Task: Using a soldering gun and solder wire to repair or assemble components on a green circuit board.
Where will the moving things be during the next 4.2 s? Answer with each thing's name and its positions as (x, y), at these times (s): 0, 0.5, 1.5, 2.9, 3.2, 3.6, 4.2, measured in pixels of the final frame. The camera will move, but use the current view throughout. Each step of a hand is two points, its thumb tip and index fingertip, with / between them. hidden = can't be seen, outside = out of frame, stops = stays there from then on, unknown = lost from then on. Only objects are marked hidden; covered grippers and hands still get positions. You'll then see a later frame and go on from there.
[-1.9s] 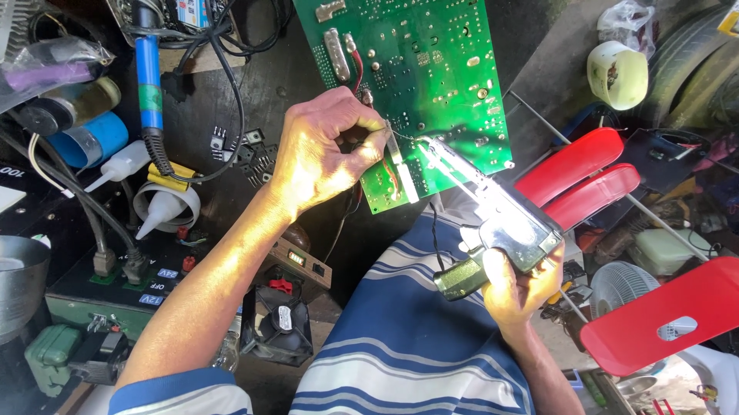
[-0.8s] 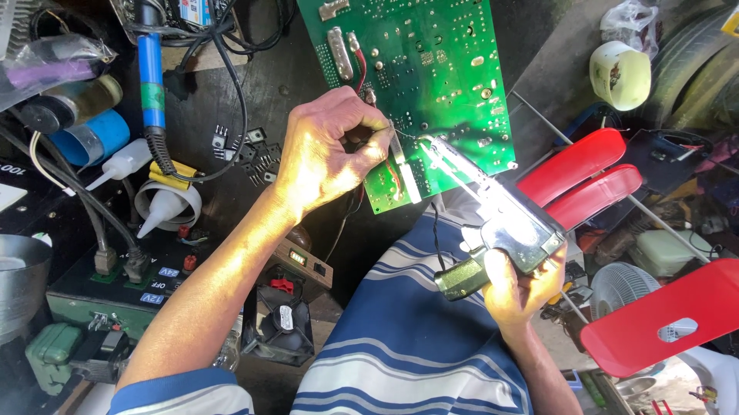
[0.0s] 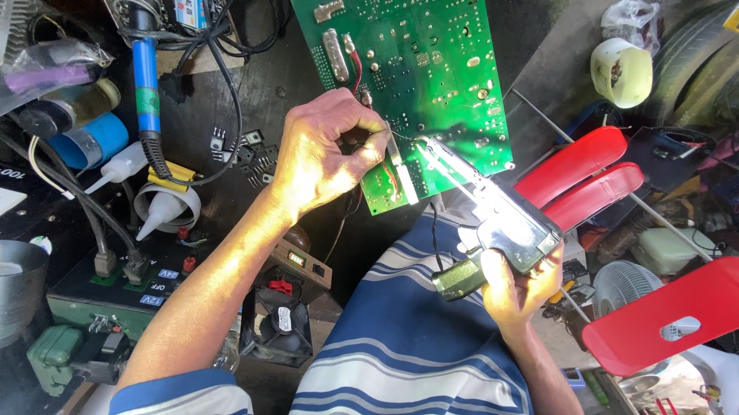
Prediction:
thin solder wire: (400, 135) (400, 135) (394, 126) (369, 134) (383, 145) (399, 145) (402, 143)
left hand: (387, 132)/(384, 135) (389, 132)/(385, 136) (377, 123)/(380, 124) (354, 133)/(355, 132) (371, 150)/(369, 153) (387, 148)/(388, 150) (392, 148)/(390, 150)

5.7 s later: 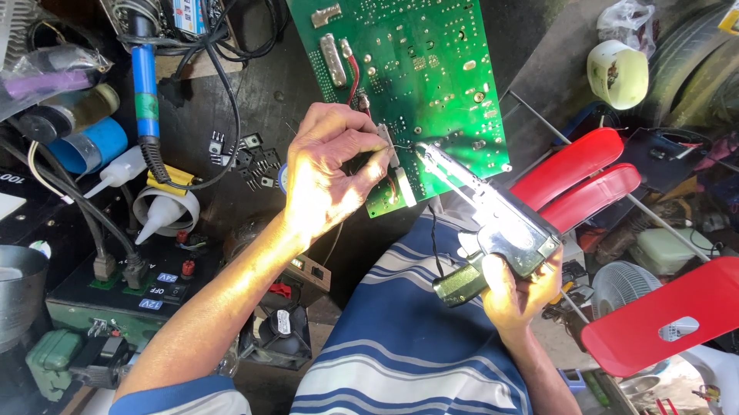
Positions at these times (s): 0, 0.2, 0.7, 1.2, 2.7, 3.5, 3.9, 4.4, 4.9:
black soldering gun: (510, 232) (511, 232) (511, 232) (511, 233) (558, 243) (567, 241) (571, 242) (562, 242) (537, 236)
thin solder wire: (400, 146) (400, 147) (401, 146) (402, 145) (351, 128) (351, 128) (296, 154) (338, 189) (400, 147)
blue solder spool: (284, 178) (284, 178) (284, 178) (284, 178) (284, 178) (284, 178) (284, 178) (317, 152) (308, 154)
left hand: (389, 149)/(388, 152) (389, 149)/(388, 153) (389, 148)/(389, 152) (392, 147)/(391, 151) (269, 109)/(286, 120) (320, 136)/(285, 156) (323, 136)/(319, 151) (339, 185)/(328, 193) (385, 155)/(400, 145)
right hand: (495, 252)/(529, 230) (498, 252)/(533, 230) (493, 252)/(531, 231) (491, 251)/(527, 229) (542, 281)/(581, 251) (552, 275)/(597, 258) (557, 280)/(590, 254) (546, 276)/(596, 256) (524, 268)/(585, 254)

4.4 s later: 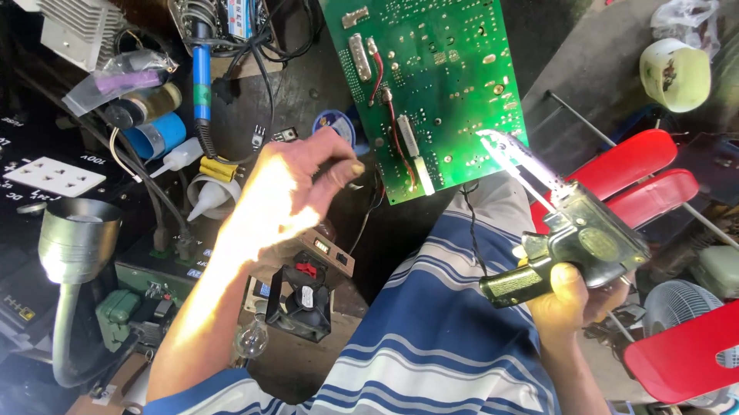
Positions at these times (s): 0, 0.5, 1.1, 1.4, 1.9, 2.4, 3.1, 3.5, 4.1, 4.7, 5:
black soldering gun: (587, 236) (562, 231) (556, 229) (562, 230) (565, 232) (562, 232) (569, 223) (540, 221) (532, 219) stops
thin solder wire: (356, 168) (416, 134) (392, 160) (362, 169) hidden hidden (416, 135) (406, 131) (424, 140) stops
left hand: (357, 164)/(347, 171) (402, 140)/(416, 131) (389, 167)/(398, 155) (360, 170)/(372, 151) (359, 175)/(362, 170) (407, 149)/(406, 159) (406, 129)/(408, 133) (401, 131)/(402, 130) (408, 135)/(405, 140) stops
right hand: (568, 271)/(623, 252) (547, 264)/(613, 251) (543, 252)/(607, 250) (549, 261)/(606, 257) (553, 261)/(609, 256) (546, 262)/(599, 242) (551, 254)/(615, 237) (529, 249)/(572, 218) (522, 249)/(552, 216) (513, 244)/(550, 209) (512, 245)/(542, 211)

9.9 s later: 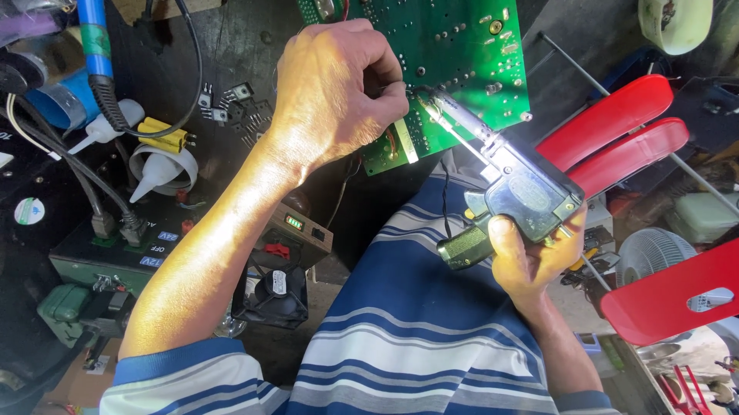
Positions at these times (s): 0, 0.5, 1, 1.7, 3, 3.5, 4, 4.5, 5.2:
thin solder wire: (412, 90) (408, 89) (396, 87) (404, 91) stops
right hand: (501, 220)/(545, 184) (500, 219)/(539, 186) (514, 223)/(558, 193) (499, 219)/(534, 189) (500, 220)/(539, 187) stops

